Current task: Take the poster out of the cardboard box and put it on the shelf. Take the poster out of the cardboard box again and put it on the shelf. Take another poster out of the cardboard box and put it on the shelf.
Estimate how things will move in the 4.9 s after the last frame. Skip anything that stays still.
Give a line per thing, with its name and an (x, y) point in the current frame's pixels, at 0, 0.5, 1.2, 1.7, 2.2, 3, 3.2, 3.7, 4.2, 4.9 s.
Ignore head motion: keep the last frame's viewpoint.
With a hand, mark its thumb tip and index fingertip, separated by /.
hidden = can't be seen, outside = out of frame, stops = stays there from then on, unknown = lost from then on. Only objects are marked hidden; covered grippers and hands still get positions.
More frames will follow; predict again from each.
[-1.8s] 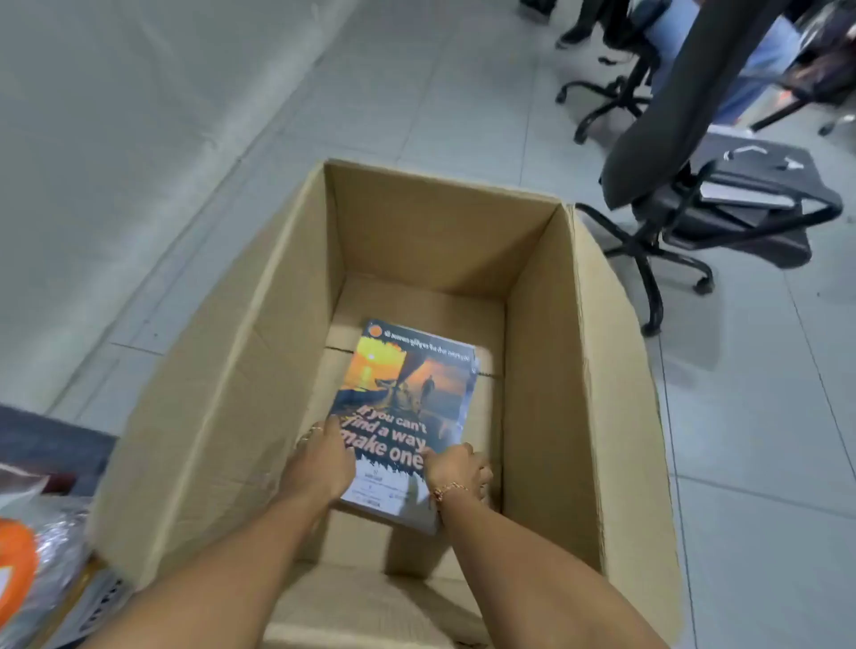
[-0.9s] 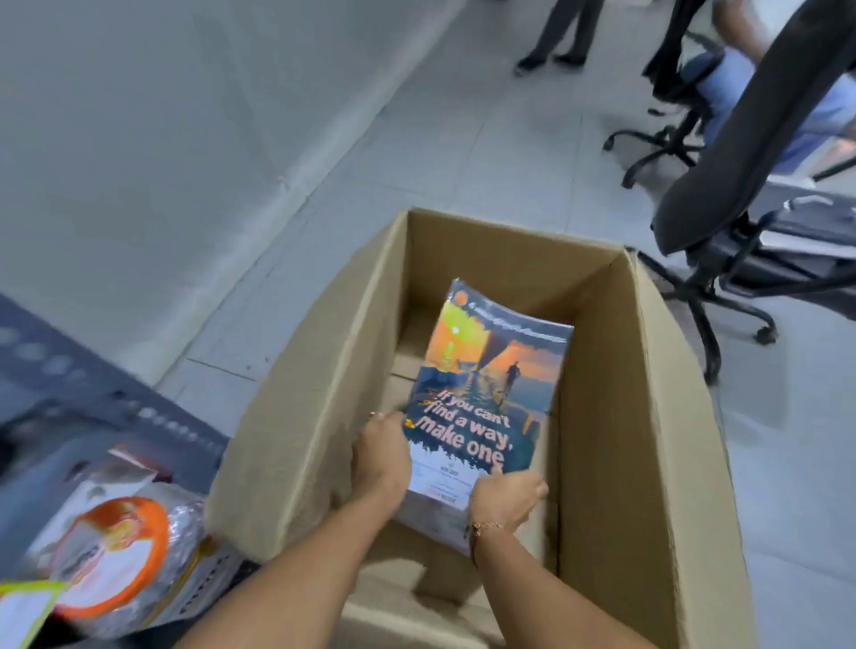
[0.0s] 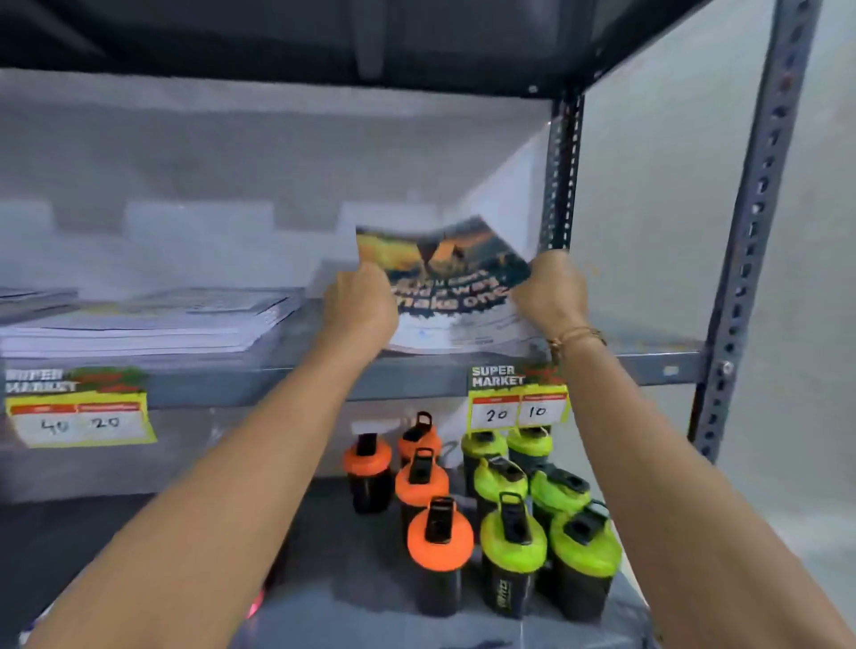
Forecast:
dark sunset poster, 'If you can't find a way, make one': (444, 288) (479, 344) (479, 344) (479, 344) (479, 344) hidden hidden hidden hidden hidden
dark sunset poster, 'If you can't find a way, make one': hidden hidden outside outside (819, 344) (499, 332) stops
colourful poster, 'Present is a gift, open it': hidden hidden hidden outside outside outside outside outside outside (736, 399)
left hand: (370, 300)/(362, 293) (648, 439)/(670, 422) outside outside (614, 430)/(596, 388) (460, 302)/(465, 301) (740, 578)/(767, 585) outside outside (560, 469)/(554, 410)
right hand: (534, 285)/(531, 285) (787, 533)/(797, 513) outside outside (833, 503)/outside (625, 294)/(625, 285) outside outside outside (775, 511)/(847, 490)

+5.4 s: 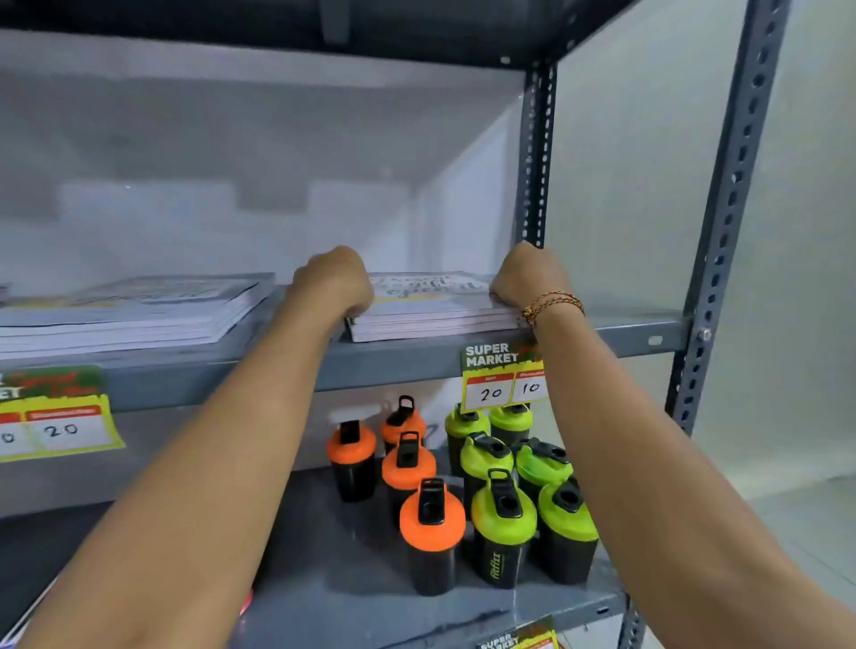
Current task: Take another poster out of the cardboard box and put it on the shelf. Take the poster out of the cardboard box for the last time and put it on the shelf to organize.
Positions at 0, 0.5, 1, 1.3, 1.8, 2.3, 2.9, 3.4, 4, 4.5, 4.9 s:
colourful poster, 'Present is a gift, open it': hidden outside outside outside outside (561, 222) (452, 274) (466, 273) stops
left hand: (350, 300)/(341, 296) (763, 533)/(782, 532) outside outside outside (422, 270)/(424, 256) (402, 278)/(379, 302) (394, 300)/(379, 285) (374, 295)/(365, 281) stops
right hand: (511, 275)/(515, 271) outside outside outside outside (614, 254)/(632, 237) (485, 278)/(512, 303) (516, 305)/(520, 291) (520, 299)/(526, 288) (518, 300)/(522, 283) (523, 294)/(524, 282)

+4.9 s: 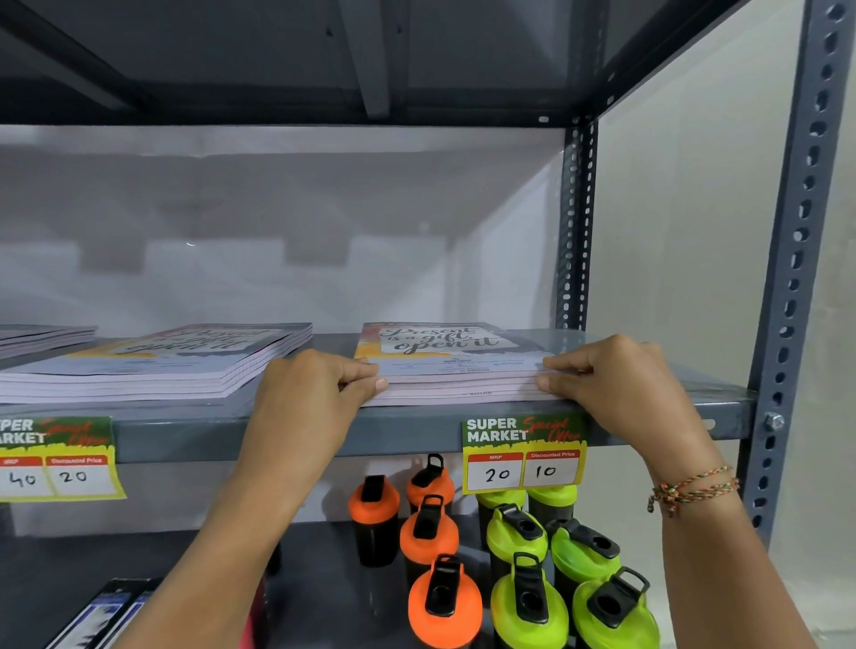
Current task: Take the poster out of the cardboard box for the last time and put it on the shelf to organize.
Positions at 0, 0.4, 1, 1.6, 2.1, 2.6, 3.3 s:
left hand: (376, 357)/(372, 341) (375, 358)/(371, 341) (371, 369)/(365, 348) (371, 374)/(365, 353) (374, 377)/(367, 350) (376, 380)/(368, 354) (430, 385)/(436, 344)
right hand: (539, 364)/(545, 349) (540, 365)/(547, 349) (543, 373)/(552, 353) (554, 369)/(554, 353) (551, 382)/(556, 355) (550, 382)/(558, 356) (482, 388)/(482, 356)

